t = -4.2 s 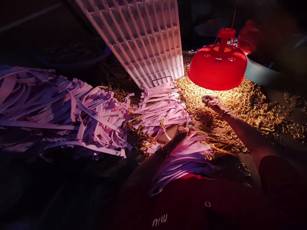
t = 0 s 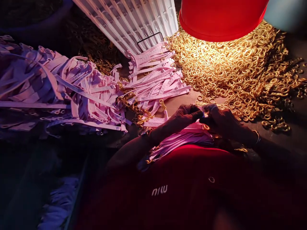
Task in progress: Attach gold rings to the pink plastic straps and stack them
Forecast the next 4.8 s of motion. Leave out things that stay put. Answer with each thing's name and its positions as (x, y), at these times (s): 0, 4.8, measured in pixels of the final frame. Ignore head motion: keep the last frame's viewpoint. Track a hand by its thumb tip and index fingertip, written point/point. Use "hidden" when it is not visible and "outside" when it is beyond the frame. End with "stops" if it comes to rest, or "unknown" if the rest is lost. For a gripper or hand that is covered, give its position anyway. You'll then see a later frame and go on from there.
left hand: (209, 111)/(200, 117) (164, 73)/(165, 75)
right hand: (201, 120)/(203, 111) (256, 82)/(253, 76)

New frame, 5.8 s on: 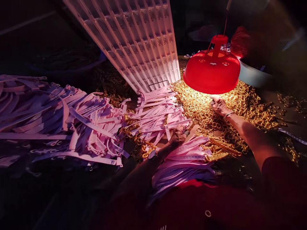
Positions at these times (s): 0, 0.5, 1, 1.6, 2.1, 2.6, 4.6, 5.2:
pink plastic strap: hidden hidden (171, 133) (188, 133) (190, 139) (191, 140) hidden (193, 132)

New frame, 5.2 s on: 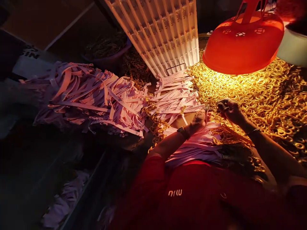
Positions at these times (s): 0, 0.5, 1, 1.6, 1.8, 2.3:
pink plastic strap: (206, 118) (209, 118) (210, 116) (211, 125) (214, 132) (214, 130)
right hand: (216, 104)/(219, 106) (213, 104)/(218, 111) (212, 107)/(217, 111) (210, 130)/(211, 123) (215, 142)/(213, 139) (213, 131)/(212, 125)

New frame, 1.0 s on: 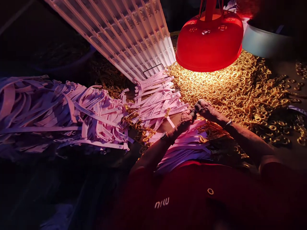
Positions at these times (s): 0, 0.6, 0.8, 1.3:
pink plastic strap: (194, 115) (193, 125) (198, 131) (197, 130)
right hand: (193, 105)/(200, 108) (194, 130)/(194, 122) (201, 141)/(198, 138) (197, 131)/(196, 125)

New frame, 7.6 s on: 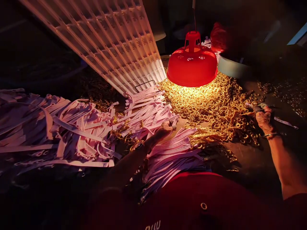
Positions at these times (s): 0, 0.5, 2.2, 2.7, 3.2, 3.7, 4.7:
pink plastic strap: (153, 131) (152, 137) (156, 134) (188, 119) (187, 116) (187, 117) (177, 121)
thin orange stick tool: hidden (226, 109) hidden hidden hidden hidden (201, 115)
left hand: (176, 127)/(177, 125) (175, 125)/(175, 130) (181, 117)/(181, 121) (190, 122)/(191, 114) (192, 116)/(189, 118) (191, 120)/(188, 120) (185, 111)/(182, 118)

